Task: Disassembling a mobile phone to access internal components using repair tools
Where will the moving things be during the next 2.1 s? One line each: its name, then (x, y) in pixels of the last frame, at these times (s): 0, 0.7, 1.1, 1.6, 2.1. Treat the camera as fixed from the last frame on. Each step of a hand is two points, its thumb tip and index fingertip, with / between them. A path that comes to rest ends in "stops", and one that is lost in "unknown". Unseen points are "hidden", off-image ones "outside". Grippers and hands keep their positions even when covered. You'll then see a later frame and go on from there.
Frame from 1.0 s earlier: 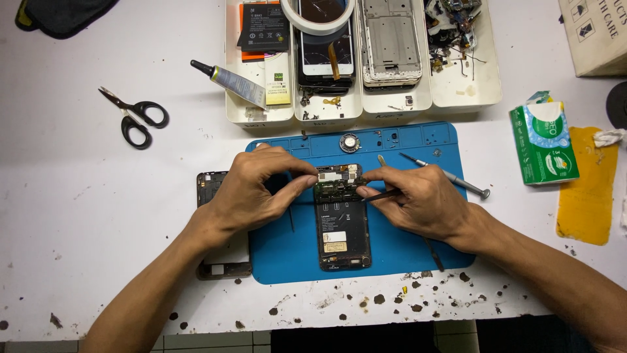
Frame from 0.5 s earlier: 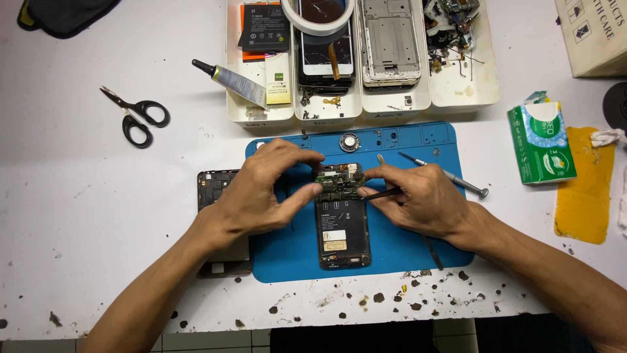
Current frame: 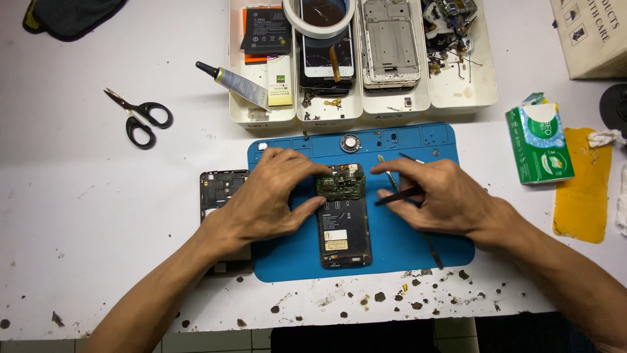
black tweezers: (400, 195) (347, 178) (334, 194) (333, 196) hidden
small black screwdriver: (291, 205) (291, 205) (291, 205) (291, 205) (278, 203)
left hand: (320, 197)/(331, 170) (321, 201)/(327, 186) (319, 206)/(327, 197) (280, 196)/(278, 191) (274, 204)/(268, 202)
right hand: (381, 193)/(374, 174) (380, 186)/(322, 153) (382, 175)/(309, 164) (380, 175)/(322, 179) (374, 193)/(319, 179)

